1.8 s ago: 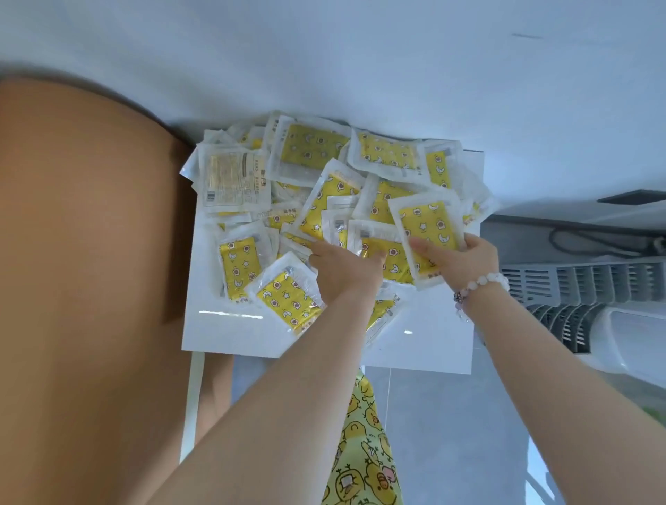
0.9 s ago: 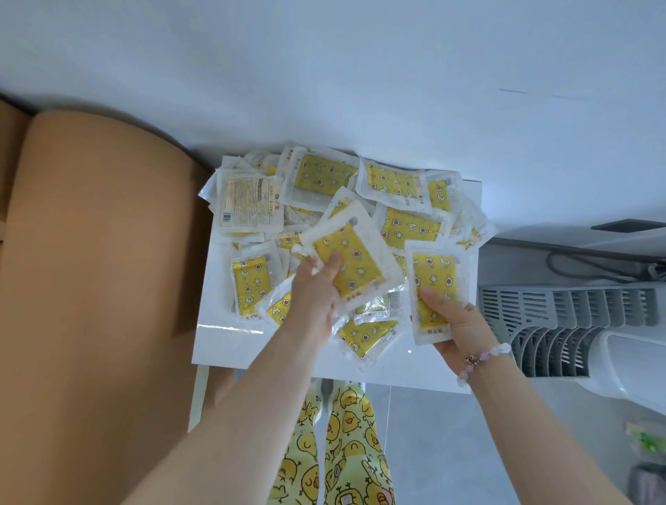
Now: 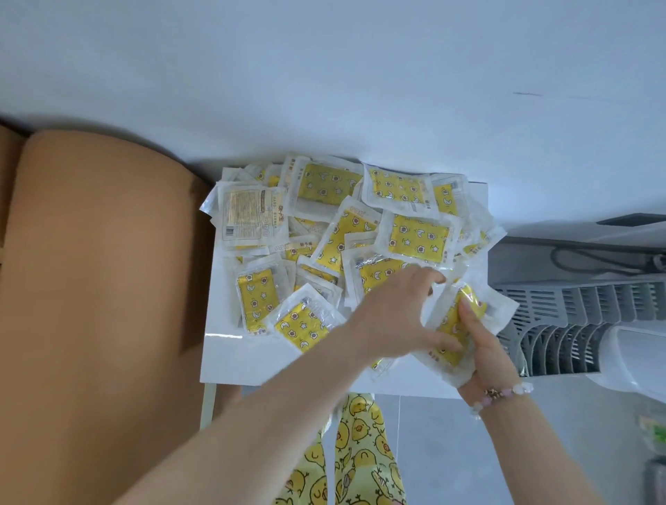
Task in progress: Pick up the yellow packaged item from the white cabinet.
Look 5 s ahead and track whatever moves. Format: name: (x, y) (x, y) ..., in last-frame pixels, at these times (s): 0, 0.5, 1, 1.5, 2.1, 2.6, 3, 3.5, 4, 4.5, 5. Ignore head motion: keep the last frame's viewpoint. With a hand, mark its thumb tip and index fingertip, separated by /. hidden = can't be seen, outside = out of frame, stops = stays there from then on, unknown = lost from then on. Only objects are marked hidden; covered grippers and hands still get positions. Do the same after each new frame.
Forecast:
stack of yellow packets: (463, 328) (495, 326) (480, 324) (481, 329) (483, 313) (413, 280) (179, 371) outside outside outside outside
stack of yellow packets with printed backs: (399, 190) (397, 189) (397, 206) (408, 206) (420, 158) (283, 291) outside outside outside outside outside
left hand: (464, 333)/(443, 267) (424, 274)/(424, 188) (415, 255)/(416, 217) (401, 217)/(418, 203) (421, 153)/(416, 132) (275, 268)/(277, 257) (11, 502)/(34, 475) outside outside outside outside
right hand: (457, 296)/(429, 295) (487, 306)/(462, 294) (471, 297)/(445, 294) (472, 301)/(447, 298) (474, 289)/(457, 288) (386, 256)/(402, 260) (100, 395)/(178, 359) outside outside outside outside

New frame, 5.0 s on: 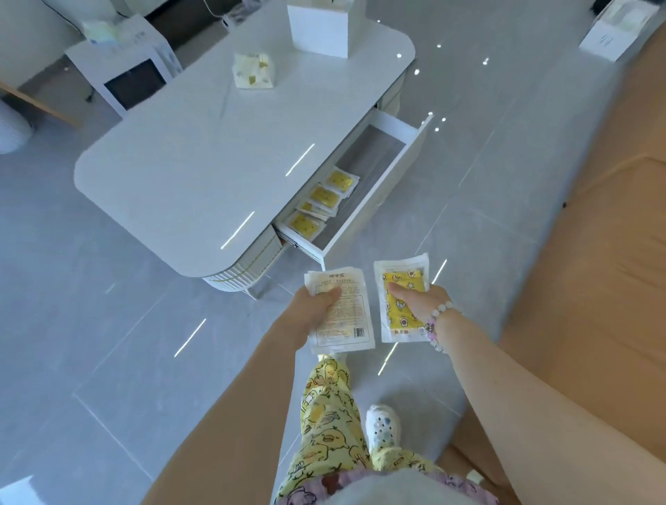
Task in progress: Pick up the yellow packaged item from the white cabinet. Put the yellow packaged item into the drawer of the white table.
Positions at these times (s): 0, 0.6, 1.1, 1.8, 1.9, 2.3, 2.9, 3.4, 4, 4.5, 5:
stack of yellow packets: (404, 299) (370, 192) (356, 163) (338, 202) (337, 210) (337, 218) (334, 214) (311, 148) hidden hidden hidden
stack of yellow packets with printed backs: (340, 309) (305, 209) (303, 201) (313, 215) (314, 220) (318, 227) (317, 221) (298, 164) hidden hidden hidden
left hand: (340, 290)/(341, 291) (307, 201)/(310, 203) (297, 203)/(297, 209) (308, 217)/(304, 223) (309, 223)/(307, 225) (312, 231)/(303, 234) (315, 226)/(299, 222) (254, 178)/(237, 179) (106, 233)/(66, 260) outside unknown
right hand: (386, 279)/(393, 294) (353, 178)/(360, 190) (344, 160)/(349, 162) (331, 199)/(335, 195) (330, 209)/(334, 205) (332, 218)/(342, 212) (336, 210)/(342, 206) (267, 126)/(265, 135) (99, 130)/(67, 129) outside unknown

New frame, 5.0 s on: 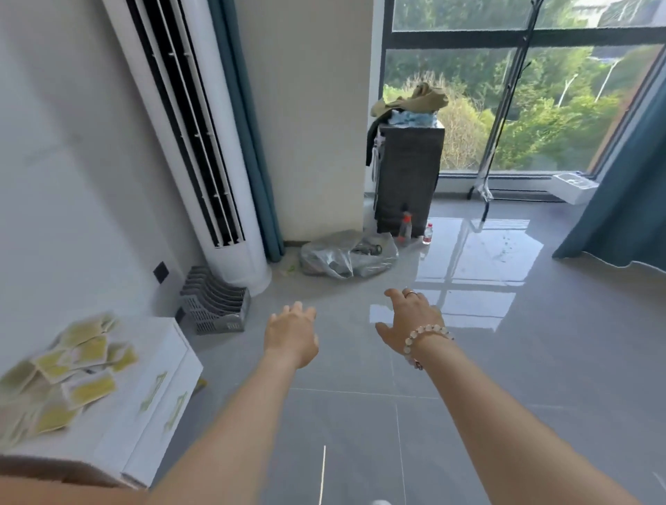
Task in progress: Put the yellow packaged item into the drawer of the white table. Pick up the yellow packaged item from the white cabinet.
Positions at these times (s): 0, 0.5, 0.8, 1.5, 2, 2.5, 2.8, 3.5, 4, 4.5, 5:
stack of yellow packets: hidden hidden hidden hidden (20, 386) (20, 386) (20, 386) (17, 394) (48, 370) (66, 372) (65, 369)
stack of yellow packets: hidden hidden hidden (80, 339) (80, 339) (80, 339) (80, 339) (78, 340) (95, 350) (97, 359) (100, 359)
left hand: (314, 326)/(310, 310) (208, 282)/(202, 270) (161, 285)/(149, 277) (60, 309)/(49, 303) (8, 359)/outside (55, 407)/(31, 426) (73, 392)/(17, 440) (43, 422)/(22, 439) (82, 385)/(75, 406) (98, 385)/(101, 397) (99, 380)/(103, 389)
right hand: (374, 316)/(385, 286) (242, 260)/(244, 243) (192, 256)/(187, 243) (96, 276)/(89, 267) (72, 306)/(66, 299) (112, 340)/(100, 338) (79, 338)/(75, 331) (76, 349)/(81, 335) (99, 356)/(92, 350) (122, 351)/(94, 354) (122, 353)/(101, 345)

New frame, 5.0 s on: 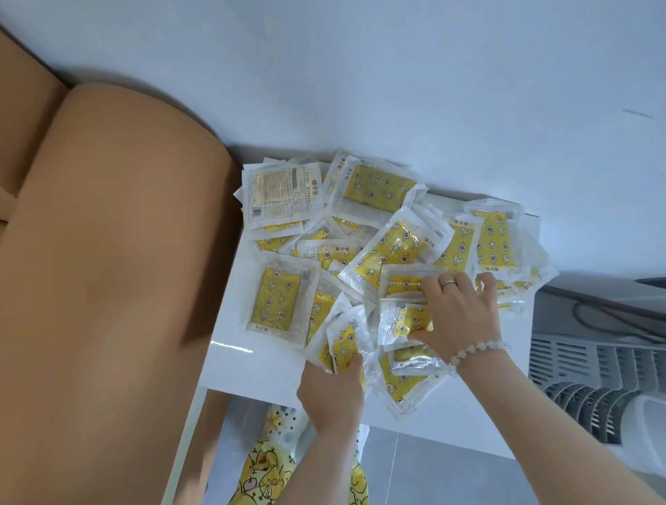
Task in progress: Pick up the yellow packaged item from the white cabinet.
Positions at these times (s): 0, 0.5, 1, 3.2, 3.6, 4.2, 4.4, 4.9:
stack of yellow packets: (344, 344) (349, 371) hidden hidden hidden hidden hidden hidden
stack of yellow packets: (410, 322) (455, 323) outside hidden hidden hidden hidden hidden
left hand: (356, 347)/(337, 359) (359, 355)/(348, 353) (290, 312)/(279, 277) unknown
right hand: (420, 372)/(445, 316) (449, 322)/(463, 309) (654, 268)/outside unknown

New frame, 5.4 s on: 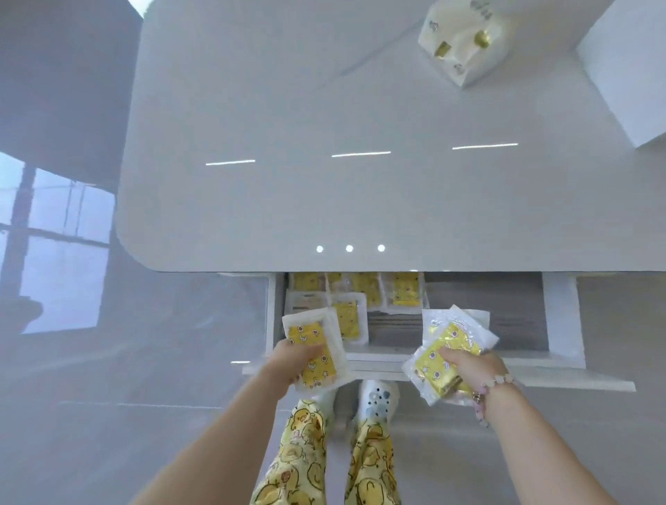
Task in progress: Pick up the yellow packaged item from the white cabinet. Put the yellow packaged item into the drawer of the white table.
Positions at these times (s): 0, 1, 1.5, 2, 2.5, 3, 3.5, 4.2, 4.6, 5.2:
stack of yellow packets: (315, 352) (341, 314) (325, 313) (329, 310) (308, 341) (308, 341) hidden hidden hidden hidden
stack of yellow packets: (450, 356) (413, 322) (410, 321) (402, 318) outside hidden hidden hidden hidden hidden
left hand: (321, 349)/(320, 349) (370, 320)/(363, 321) (366, 319)/(352, 313) (318, 315)/(325, 318) (112, 185)/(134, 187) unknown
right hand: (438, 351)/(456, 366) (399, 316)/(418, 332) (398, 313)/(411, 330) (404, 315)/(404, 325) (271, 115)/(291, 93) unknown

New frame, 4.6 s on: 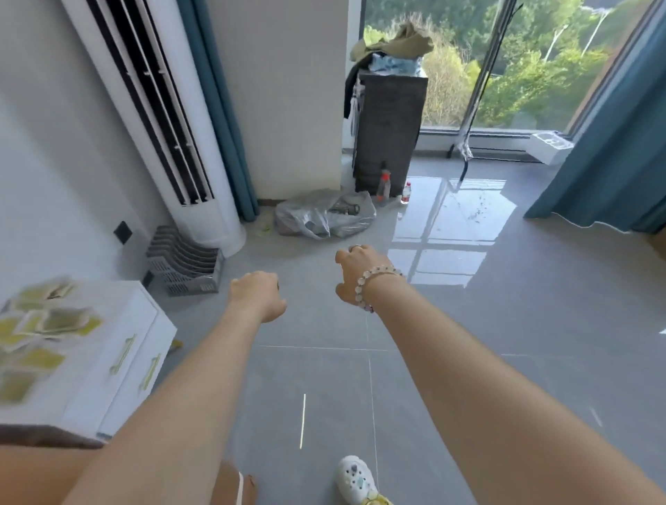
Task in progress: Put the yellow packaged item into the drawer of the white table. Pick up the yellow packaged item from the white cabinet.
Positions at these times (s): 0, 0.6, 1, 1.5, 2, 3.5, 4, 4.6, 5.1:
stack of yellow packets: hidden (16, 382) (16, 382) (16, 382) (16, 382) (7, 391) (7, 389) (39, 356) (40, 352)
stack of yellow packets: hidden (64, 320) (64, 320) (64, 320) (64, 320) (63, 319) (55, 304) (58, 299) (71, 296)
left hand: (280, 292)/(274, 281) (168, 273)/(153, 269) (96, 279)/(82, 278) (3, 275)/outside outside (23, 385)/(4, 409) (20, 384)/(3, 407) (49, 353)/(29, 373) (47, 354)/(38, 365)
right hand: (342, 276)/(339, 253) (219, 237)/(208, 224) (146, 241)/(133, 231) (82, 240)/(74, 235) (35, 259)/(27, 257) (64, 326)/(79, 310) (58, 315)/(71, 302) (57, 310)/(69, 304) (70, 306)/(83, 302)

